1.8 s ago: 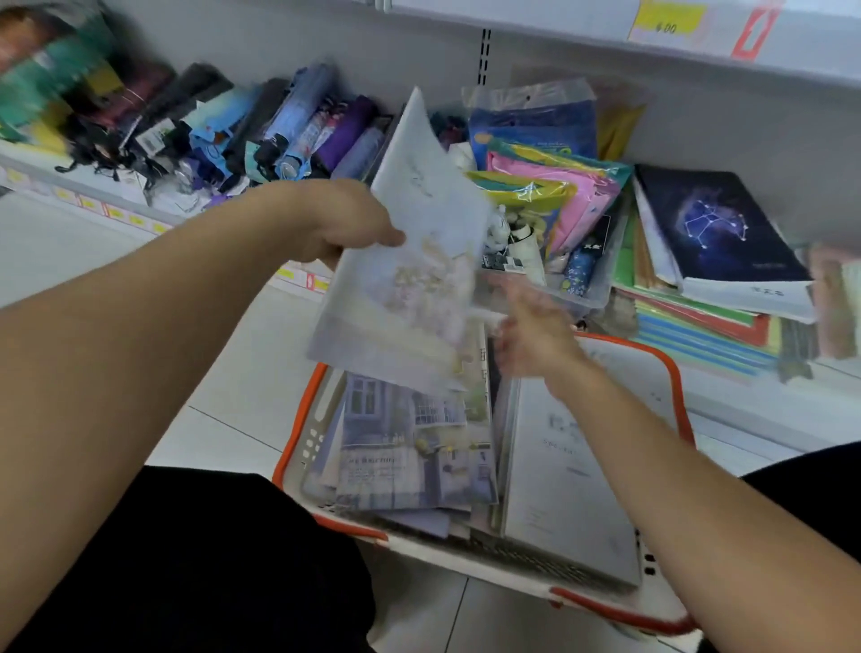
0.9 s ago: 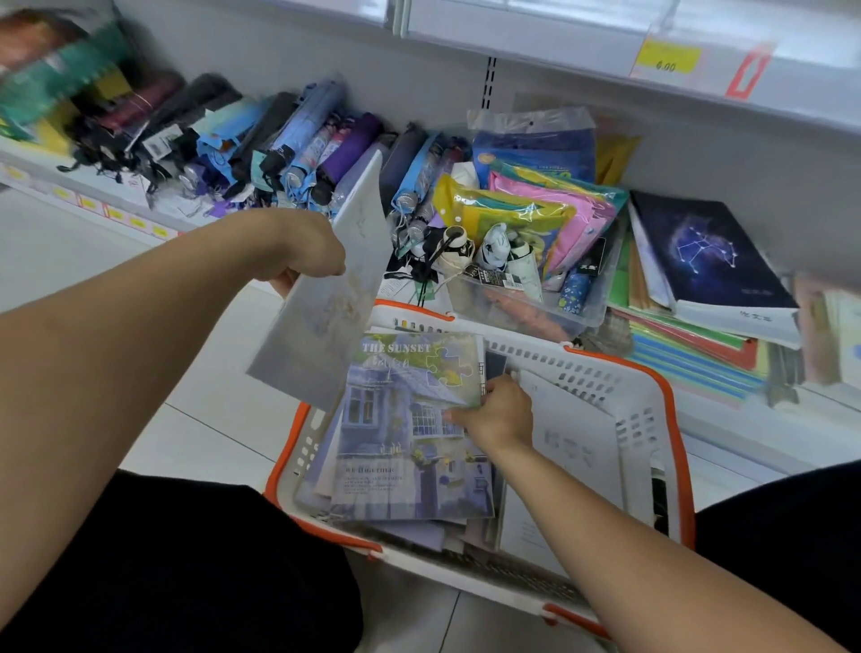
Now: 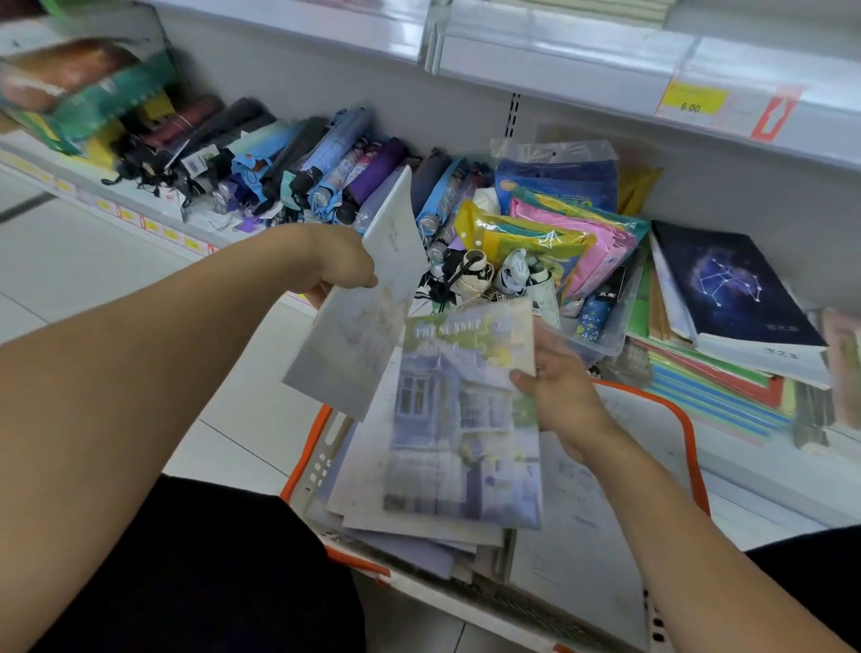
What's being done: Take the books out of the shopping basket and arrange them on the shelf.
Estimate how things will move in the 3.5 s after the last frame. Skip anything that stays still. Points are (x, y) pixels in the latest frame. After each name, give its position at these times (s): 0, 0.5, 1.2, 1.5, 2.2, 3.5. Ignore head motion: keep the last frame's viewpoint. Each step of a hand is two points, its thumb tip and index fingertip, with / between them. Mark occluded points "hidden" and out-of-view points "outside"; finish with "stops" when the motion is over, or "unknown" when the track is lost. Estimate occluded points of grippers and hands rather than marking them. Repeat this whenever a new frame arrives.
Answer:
white notebook with pastel illustration: (363, 310) (386, 278) hidden hidden hidden hidden
"The Sunset" notebook with blue house cover: (464, 411) (505, 269) (526, 106) outside outside outside
left hand: (373, 275)/(365, 273) (427, 191)/(449, 237) (442, 115)/(449, 112) (428, 71)/(439, 85) (402, 33)/(398, 19) (447, 209)/(432, 229)
right hand: (512, 374)/(501, 361) (580, 239)/(564, 229) (596, 129)/(592, 102) (580, 127)/(604, 62) outside (566, 49)/(578, 96)

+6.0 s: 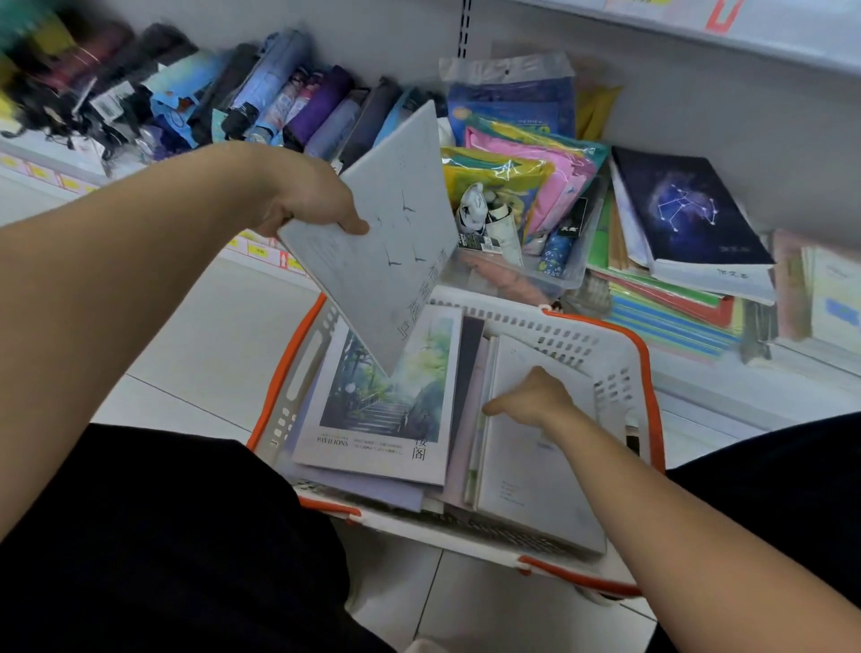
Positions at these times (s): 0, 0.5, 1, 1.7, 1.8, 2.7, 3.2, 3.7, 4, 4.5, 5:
white notebook with flying birds: hidden (383, 243) (411, 251) (337, 257) (306, 218) hidden hidden hidden hidden hidden hidden
white "special people" notebook: (538, 451) (545, 444) (436, 313) (390, 304) (411, 262) (420, 298) (436, 64) outside outside outside outside
right hand: (480, 409)/(524, 385) (492, 392)/(523, 382) (468, 253)/(473, 251) (416, 293)/(419, 307) (461, 270)/(418, 276) (435, 323)/(450, 297) (471, 157)/(490, 119) outside outside outside outside

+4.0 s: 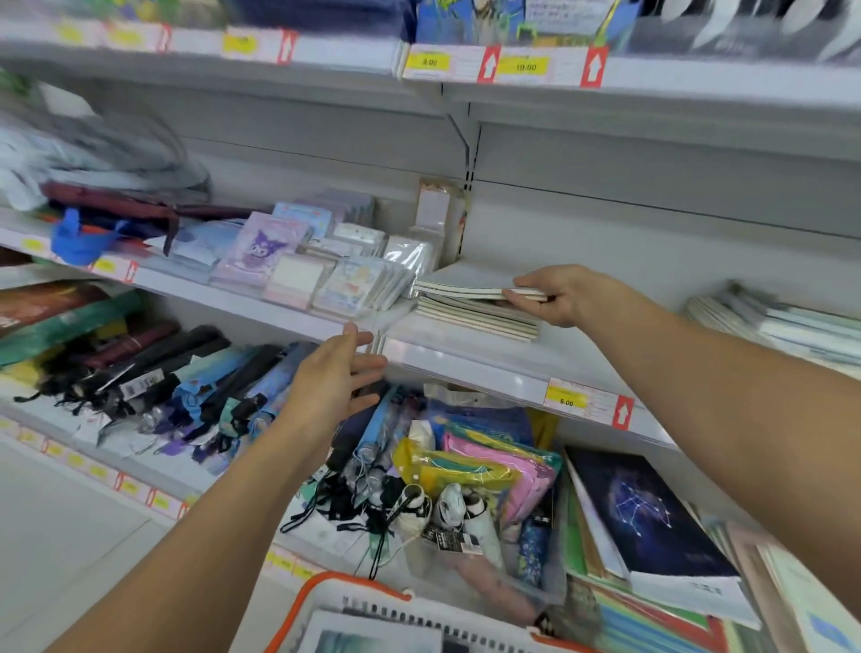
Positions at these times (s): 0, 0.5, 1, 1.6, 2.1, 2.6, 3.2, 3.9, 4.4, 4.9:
white "special people" notebook: (478, 280) (486, 282) (478, 302) hidden hidden hidden hidden hidden hidden hidden
notebook with green forest painting: (370, 637) (370, 637) (370, 637) outside outside (410, 601) (363, 596) (338, 622) (351, 640) hidden
white notebook with crescent moon: outside outside outside outside outside outside outside outside outside (429, 587)
left hand: (349, 324)/(373, 335) (356, 352)/(374, 360) (390, 429)/(385, 451) (366, 574)/(345, 572) (372, 586)/(352, 575) (414, 580)/(379, 561) (370, 546)/(352, 529) (398, 545)/(386, 559) (385, 647)/(377, 629) (328, 596)/(378, 543)
right hand: (509, 287)/(509, 289) (485, 310)/(536, 301) (497, 307)/(529, 293) outside outside (488, 600)/(476, 589) outside (406, 498)/(413, 512) (381, 538)/(389, 545) (457, 600)/(449, 560)

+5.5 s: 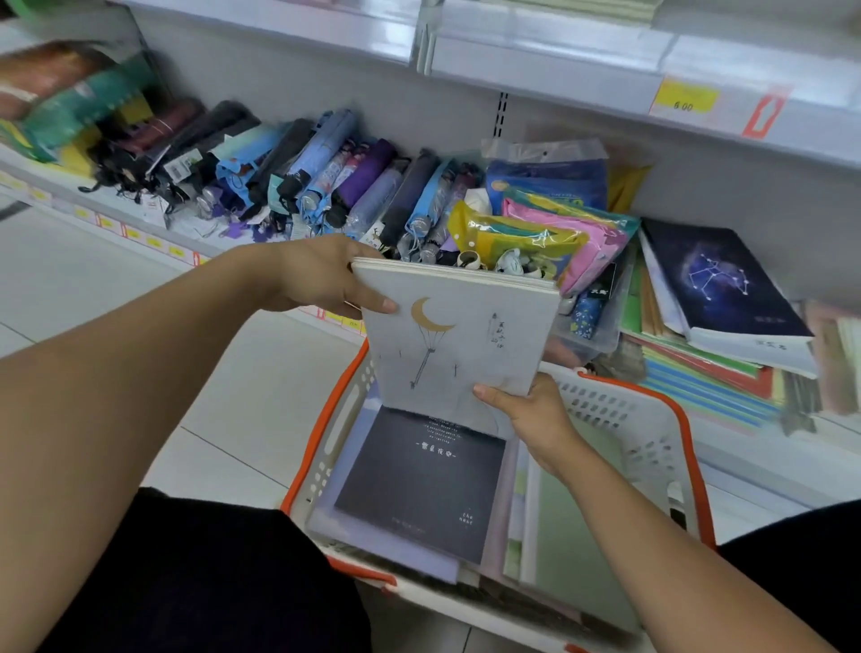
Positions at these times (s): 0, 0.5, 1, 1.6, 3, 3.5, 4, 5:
white notebook with crescent moon: (451, 343) hidden outside outside hidden hidden hidden hidden
dark gray notebook with white text: (424, 478) (424, 478) (424, 478) (424, 478) (457, 321) (421, 321) (406, 357) (463, 212)
plain light green notebook: (581, 532) (581, 532) (581, 532) (581, 532) (581, 532) (578, 513) (599, 494) (483, 295)
left hand: (393, 309)/(400, 290) (451, 28)/(439, 29) outside (442, 63)/(439, 68) (450, 284)/(446, 296) (414, 290)/(411, 292) (419, 312)/(414, 322) (466, 309)/(470, 280)
right hand: (476, 393)/(478, 368) (585, 106)/(594, 66) outside outside (528, 323)/(524, 310) (521, 462)/(560, 444) (585, 417)/(591, 414) (516, 270)/(576, 258)

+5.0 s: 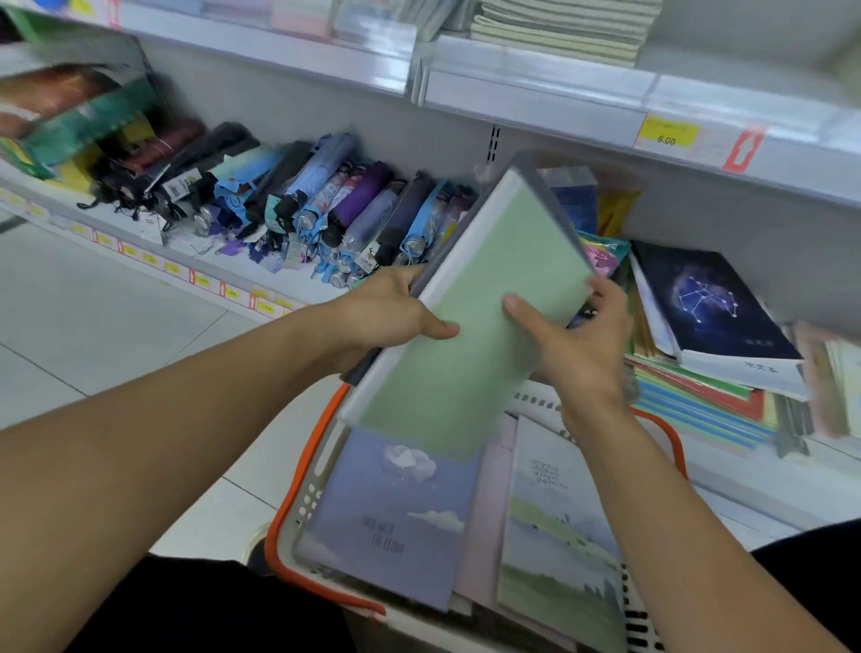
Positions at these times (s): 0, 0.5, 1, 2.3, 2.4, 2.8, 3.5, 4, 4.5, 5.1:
dark gray notebook with white text: (451, 242) (482, 258) (446, 300) hidden hidden hidden hidden hidden hidden hidden
plain light green notebook: (471, 323) (458, 360) (442, 385) outside outside outside hidden hidden hidden hidden
purple notebook with clouds: (394, 509) (394, 509) (394, 509) (394, 509) (394, 509) (394, 509) (394, 509) (401, 489) (403, 487) (490, 314)
left hand: (456, 332)/(461, 303) (410, 314)/(418, 269) (399, 341)/(418, 300) outside/(423, 34) (391, 5)/(418, 54) (434, 98)/(447, 141) (415, 323)/(388, 332) (421, 333)/(401, 338) (421, 338)/(402, 342) (450, 289)/(447, 300)
right hand: (507, 294)/(566, 282) (488, 353)/(496, 325) (460, 409)/(467, 387) outside outside outside (445, 435)/(486, 456) (452, 468)/(459, 479) (446, 455)/(456, 467) (541, 340)/(511, 347)

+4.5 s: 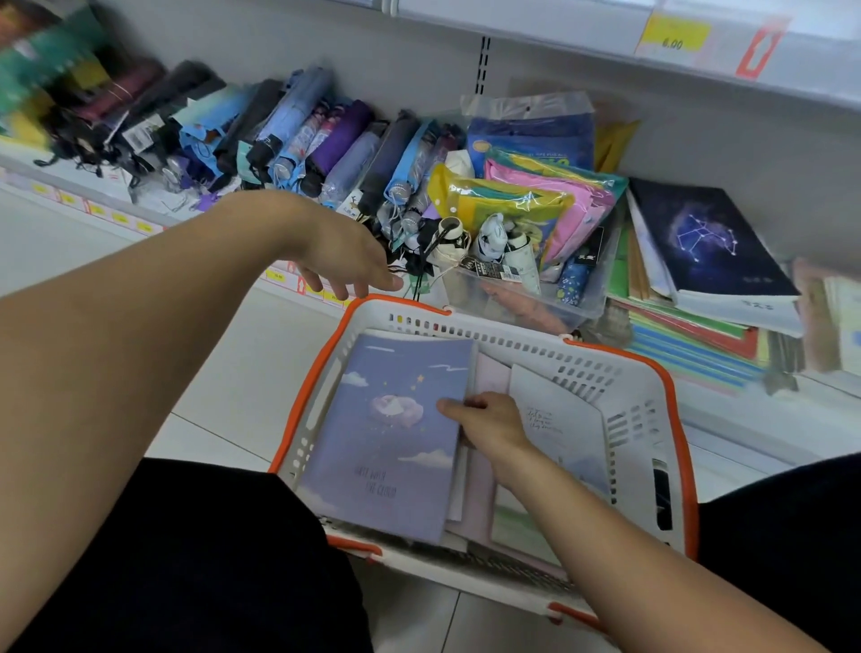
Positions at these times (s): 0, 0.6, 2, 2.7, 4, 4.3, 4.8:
purple notebook with clouds: (390, 434) (465, 236) hidden (456, 140) hidden hidden hidden
notebook with watercolor meadow landscape: (554, 458) (554, 458) (377, 112) (418, 237) hidden outside outside
left hand: (405, 283)/(386, 289) (432, 226)/(431, 240) (349, 62)/(422, 121) (343, 208)/(366, 171) outside outside outside
right hand: (437, 404)/(448, 416) (532, 282)/(501, 291) (388, 122)/(401, 103) (481, 282)/(500, 244) (552, 5)/outside outside outside

